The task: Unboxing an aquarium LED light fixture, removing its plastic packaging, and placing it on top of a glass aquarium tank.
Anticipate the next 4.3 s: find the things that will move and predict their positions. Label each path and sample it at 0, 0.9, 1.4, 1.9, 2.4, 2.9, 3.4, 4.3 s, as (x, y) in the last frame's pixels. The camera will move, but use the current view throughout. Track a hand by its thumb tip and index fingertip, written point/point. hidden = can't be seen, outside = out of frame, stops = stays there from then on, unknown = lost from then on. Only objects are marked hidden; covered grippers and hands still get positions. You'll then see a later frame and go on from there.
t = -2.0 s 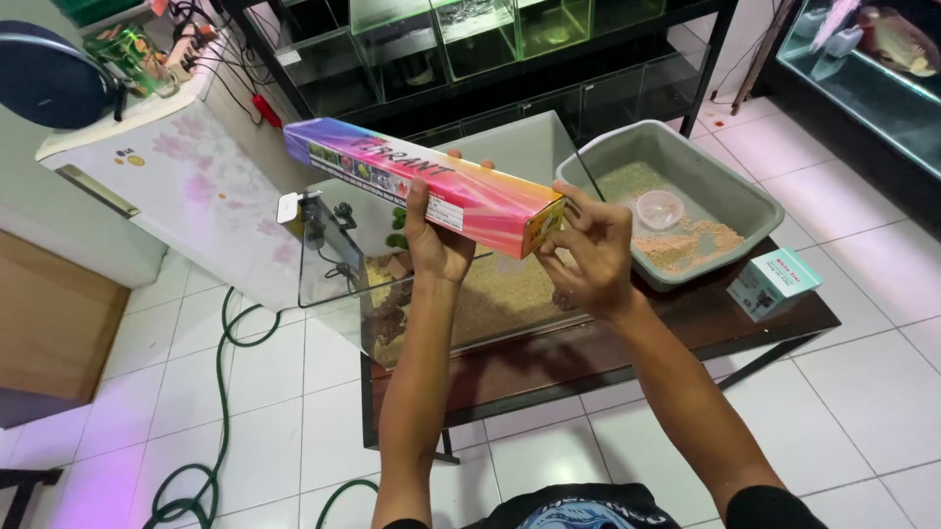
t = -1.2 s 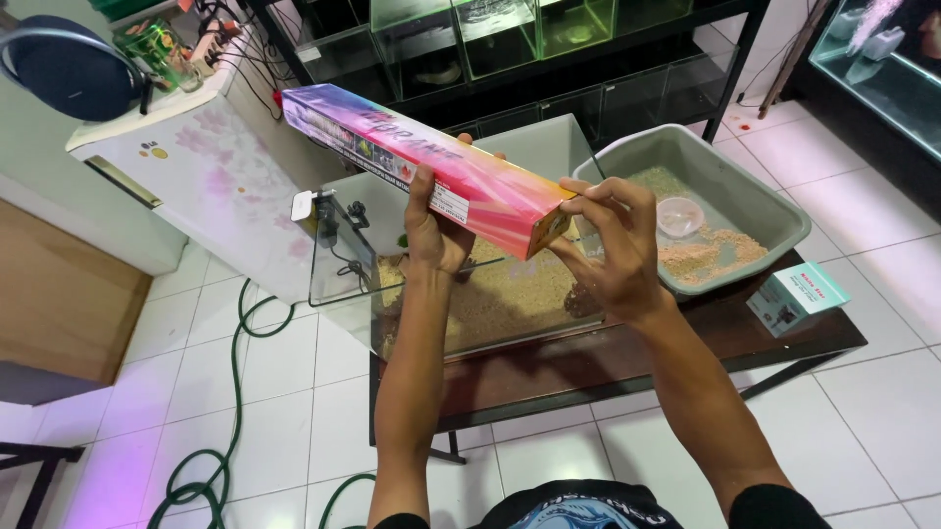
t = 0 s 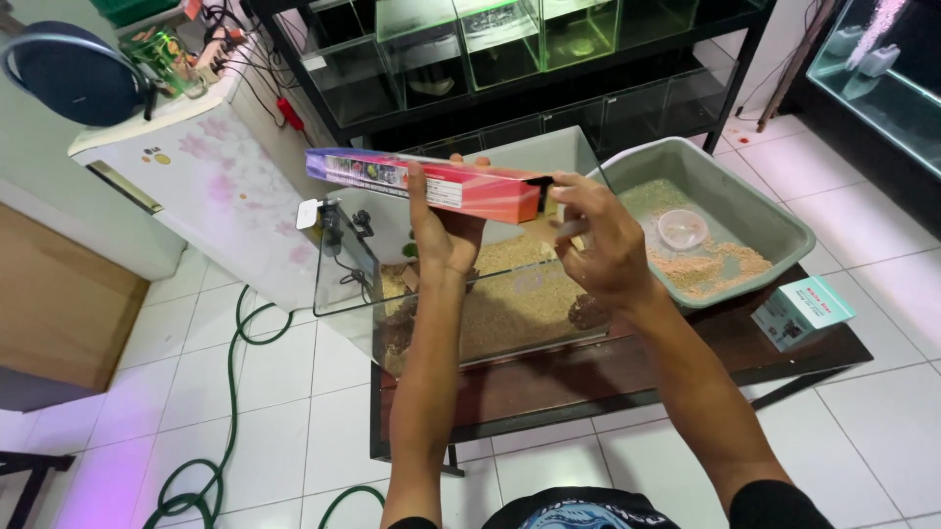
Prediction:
rainbow Vibrant cardboard box: (426, 179) (427, 218) (433, 228) (445, 234) (456, 235) (455, 231) (465, 233) (445, 213)
left hand: (407, 167)/(452, 160) (384, 201)/(441, 210) (389, 203)/(446, 213) (396, 209)/(449, 218) (412, 203)/(425, 243) (443, 202)/(417, 255) (427, 219)/(401, 227) (428, 197)/(405, 187)
right hand: (543, 220)/(552, 205) (584, 257)/(563, 235) (550, 246)/(552, 224) (550, 244)/(554, 224) (561, 243)/(572, 227) (569, 256)/(585, 247) (575, 275)/(583, 236) (543, 344)/(531, 303)

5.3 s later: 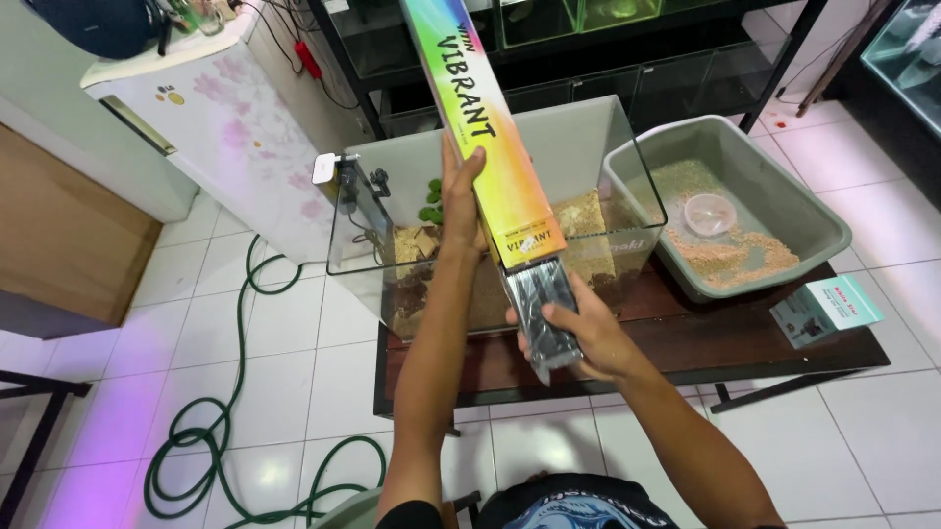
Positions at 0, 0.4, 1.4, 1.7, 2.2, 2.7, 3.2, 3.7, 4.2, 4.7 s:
rainbow Vibrant cardboard box: (478, 118) (494, 137) (477, 131) (460, 110) (452, 95) (478, 108) (471, 73) (592, 46) (746, 68) (838, 166)
black LED light bar with power cord: (538, 294) (542, 312) (525, 321) (520, 308) (523, 319) (535, 317) (549, 325) (637, 347) (723, 410) (776, 456)
clear plastic sleeve: (545, 323) (552, 346) (539, 363) (539, 368) (539, 372) (548, 366) (561, 370) (639, 397) (717, 456) (756, 502)
left hand: (491, 147)/(450, 125) (502, 162)/(466, 132) (482, 155)/(443, 131) (468, 143)/(429, 126) (463, 118)/(460, 127) (511, 188)/(500, 171) (492, 155)/(456, 135) (602, 121)/(562, 112) (749, 141)/(742, 126) (767, 214)/(792, 221)
right hand: (539, 306)/(533, 277) (545, 283)/(525, 268) (514, 277)/(505, 276) (512, 307)/(511, 305) (513, 320)/(509, 309) (523, 317)/(522, 301) (536, 328)/(537, 311) (622, 349)/(624, 329) (711, 430)/(704, 397) (756, 476)/(758, 456)

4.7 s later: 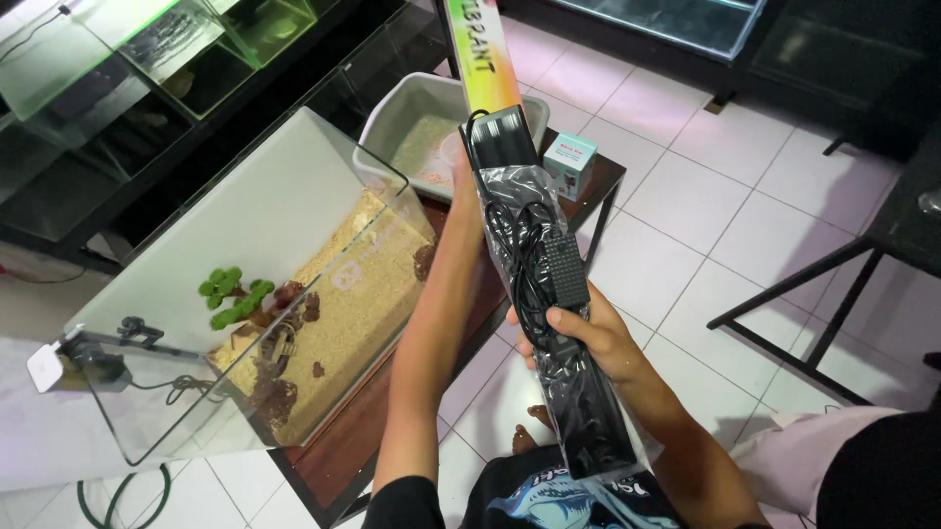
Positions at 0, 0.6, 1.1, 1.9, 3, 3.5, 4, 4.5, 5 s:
rainbow Vibrant cardboard box: (482, 62) (563, 150) (574, 139) (578, 160) stops
black LED light bar with power cord: (547, 287) (544, 281) (569, 218) (552, 170) (494, 165) (424, 173) (385, 203) (315, 317) (205, 419)
clear plastic sleeve: (559, 326) (551, 308) (573, 242) (561, 195) (511, 191) (442, 201) (406, 240) (340, 345) (252, 416)
left hand: (464, 124)/(484, 118) (517, 198)/(524, 192) (538, 200)/(536, 194) (561, 132)/(550, 133) (492, 116)/(485, 113) (407, 121)/(397, 120) (373, 157)/(375, 153) (292, 272)/(287, 264) (147, 395)/(162, 371)
right hand: (544, 310)/(542, 296) (531, 275)/(533, 267) (555, 212)/(559, 214) (545, 164)/(546, 160) (525, 157)/(523, 144) (433, 113)/(431, 98) (379, 119)/(372, 117) (267, 203)/(263, 212) (248, 433)/(203, 360)

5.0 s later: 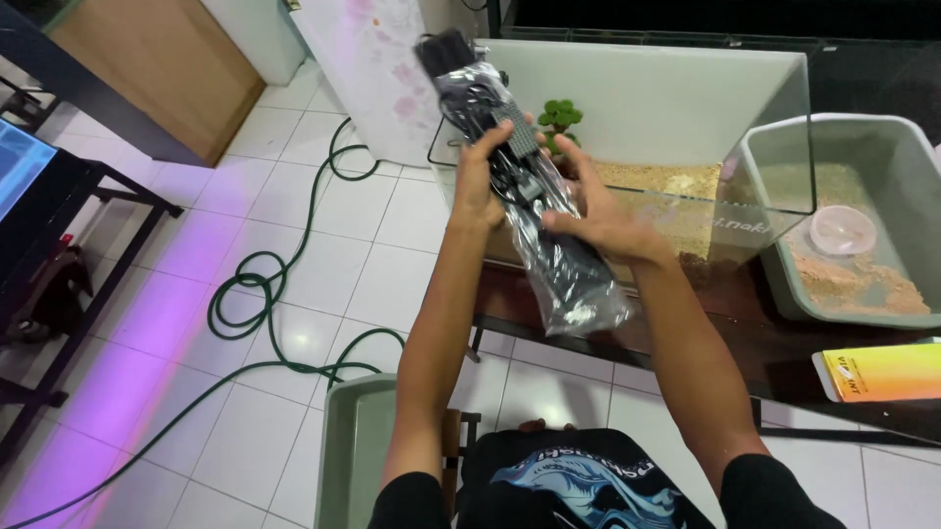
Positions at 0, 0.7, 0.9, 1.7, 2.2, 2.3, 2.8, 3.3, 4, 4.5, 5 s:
black LED light bar with power cord: (518, 176) (542, 149) (569, 150) (616, 154) (621, 153) (620, 156) (609, 158) (624, 129) (629, 134) (608, 138) (618, 111)
clear plastic sleeve: (535, 209) (565, 173) (588, 174) (657, 189) (647, 184) (655, 185) (669, 196) (666, 190) (673, 244) (658, 271) (743, 357)
left hand: (515, 124)/(530, 119) (504, 93)/(502, 76) (534, 86)/(535, 63) (572, 78)/(578, 62) (572, 87)/(576, 61) (558, 85)/(570, 64) (541, 87)/(555, 73) (568, 40)/(579, 31) (603, 32)/(606, 41) (586, 31)/(578, 46) (584, 10)/(580, 19)
right hand: (544, 218)/(554, 142) (638, 224)/(621, 179) (666, 247)/(650, 192) (748, 244)/(765, 259) (726, 248)/(727, 220) (742, 238)/(746, 214) (769, 249)/(766, 246) (650, 145)/(647, 122) (647, 128)/(631, 104) (643, 165)/(627, 130) (735, 253)/(735, 206)

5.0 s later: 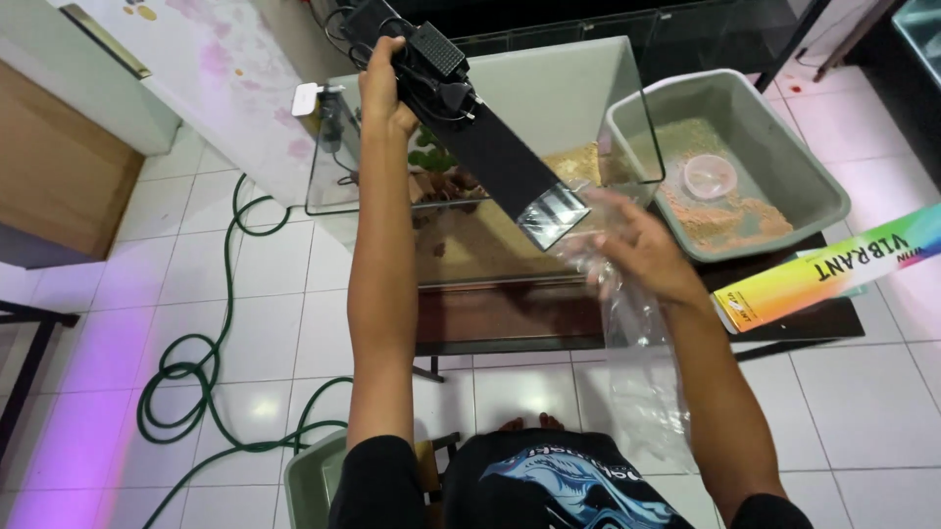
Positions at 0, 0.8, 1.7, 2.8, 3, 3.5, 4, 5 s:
black LED light bar with power cord: (466, 125) (764, 119) (822, 173) (637, 127) (568, 116) (496, 124) (467, 109) (464, 163)
clear plastic sleeve: (629, 326) (833, 231) (819, 260) (811, 269) stops
left hand: (401, 40)/(403, 49) outside/(758, 3) (859, 52)/(850, 63) (591, 34)/(602, 27) (501, 42)/(505, 41) (430, 70)/(437, 60) (448, 94)/(414, 59) (390, 140)/(418, 119)
right hand: (589, 238)/(584, 193) (929, 165)/outside (878, 224)/outside (684, 176)/(686, 101) (640, 197)/(626, 113) (503, 166)/(475, 69) (508, 146)/(454, 76) (597, 186)/(582, 162)

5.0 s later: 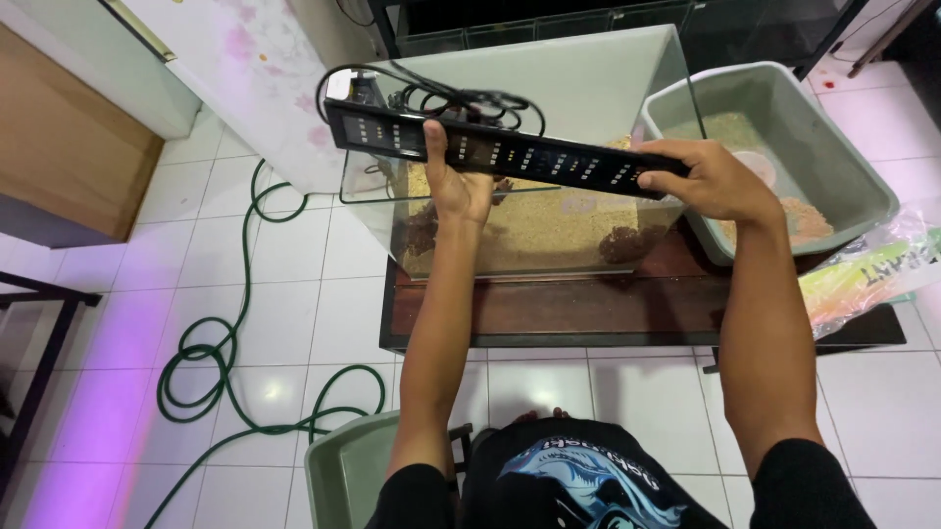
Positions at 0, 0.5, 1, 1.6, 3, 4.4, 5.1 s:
black LED light bar with power cord: (503, 151) (484, 163) (496, 164) (505, 262) (502, 303) (509, 285) (509, 285)
clear plastic sleeve: (860, 272) (860, 272) (860, 272) (860, 272) (860, 272) (860, 272) (848, 239)
left hand: (429, 126)/(457, 104) (400, 152)/(416, 105) (397, 150)/(411, 124) (437, 253)/(457, 239) (473, 317)/(467, 314) (766, 289)/(760, 257) (904, 304)/(887, 233)
right hand: (641, 179)/(626, 153) (623, 187)/(608, 164) (631, 143)/(641, 114) (625, 257)/(635, 233) (575, 292)/(584, 284) (832, 283)/(849, 268) (893, 303)/(900, 299)

